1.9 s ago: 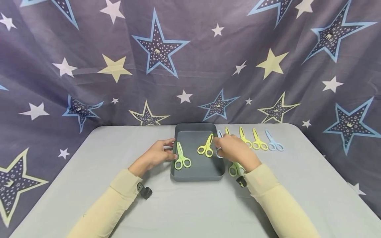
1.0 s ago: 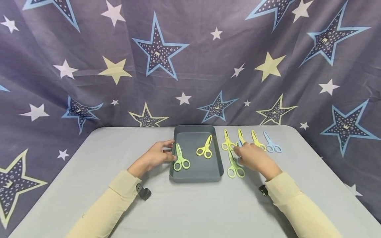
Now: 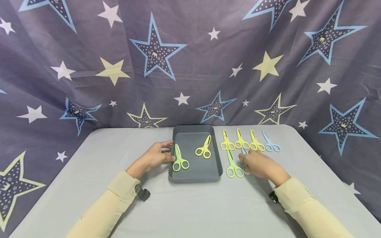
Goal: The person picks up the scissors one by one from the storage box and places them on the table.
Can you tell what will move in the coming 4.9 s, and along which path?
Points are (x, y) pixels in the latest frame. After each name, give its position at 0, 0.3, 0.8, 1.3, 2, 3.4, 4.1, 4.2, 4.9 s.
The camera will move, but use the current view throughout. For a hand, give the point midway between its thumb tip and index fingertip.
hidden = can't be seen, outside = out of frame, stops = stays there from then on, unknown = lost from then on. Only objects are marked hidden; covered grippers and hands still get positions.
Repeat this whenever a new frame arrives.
yellow scissors: (205, 147) (205, 147) (205, 147) (205, 147) (205, 147) (203, 146) (197, 149) stops
right hand: (241, 165) (240, 166) (239, 163) (230, 154) (205, 144) (196, 155) (189, 155) stops

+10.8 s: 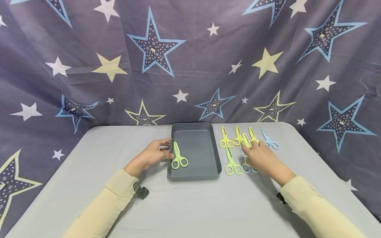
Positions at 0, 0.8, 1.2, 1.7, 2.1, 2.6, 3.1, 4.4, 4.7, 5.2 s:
yellow scissors: (249, 147) (262, 152) (263, 157) (263, 159) (264, 160) stops
right hand: (240, 153) (252, 158) (255, 162) (256, 164) (258, 166) (256, 166) (251, 159) (205, 147) (195, 147) (184, 152)

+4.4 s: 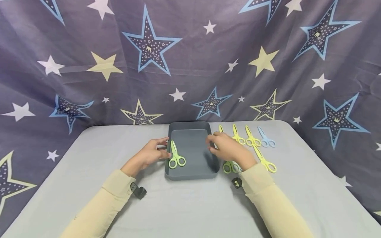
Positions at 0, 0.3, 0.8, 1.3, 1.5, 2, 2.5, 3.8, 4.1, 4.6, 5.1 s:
green scissors: (176, 156) (176, 156) (176, 156) (176, 156) (175, 156) (176, 155) (187, 154) (190, 155) stops
right hand: (202, 146) (193, 146) (181, 152) (176, 158) (174, 159) (176, 161) (185, 160) (187, 161) stops

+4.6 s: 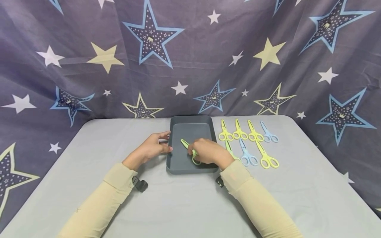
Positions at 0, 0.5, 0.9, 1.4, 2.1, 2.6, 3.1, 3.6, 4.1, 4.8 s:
green scissors: (192, 150) (194, 151) (194, 149) (194, 143) (195, 141) (195, 140) (195, 140) (194, 140) (195, 140) (201, 136)
right hand: (188, 156) (190, 158) (189, 156) (188, 151) (189, 148) (189, 147) (190, 148) (190, 148) (190, 148) (195, 143)

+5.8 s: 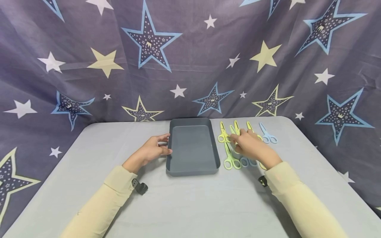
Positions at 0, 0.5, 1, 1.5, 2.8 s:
green scissors: (236, 139) (260, 141) (275, 146) (279, 152) (281, 156)
right hand: (230, 145) (248, 145) (263, 150) (270, 157) (272, 161)

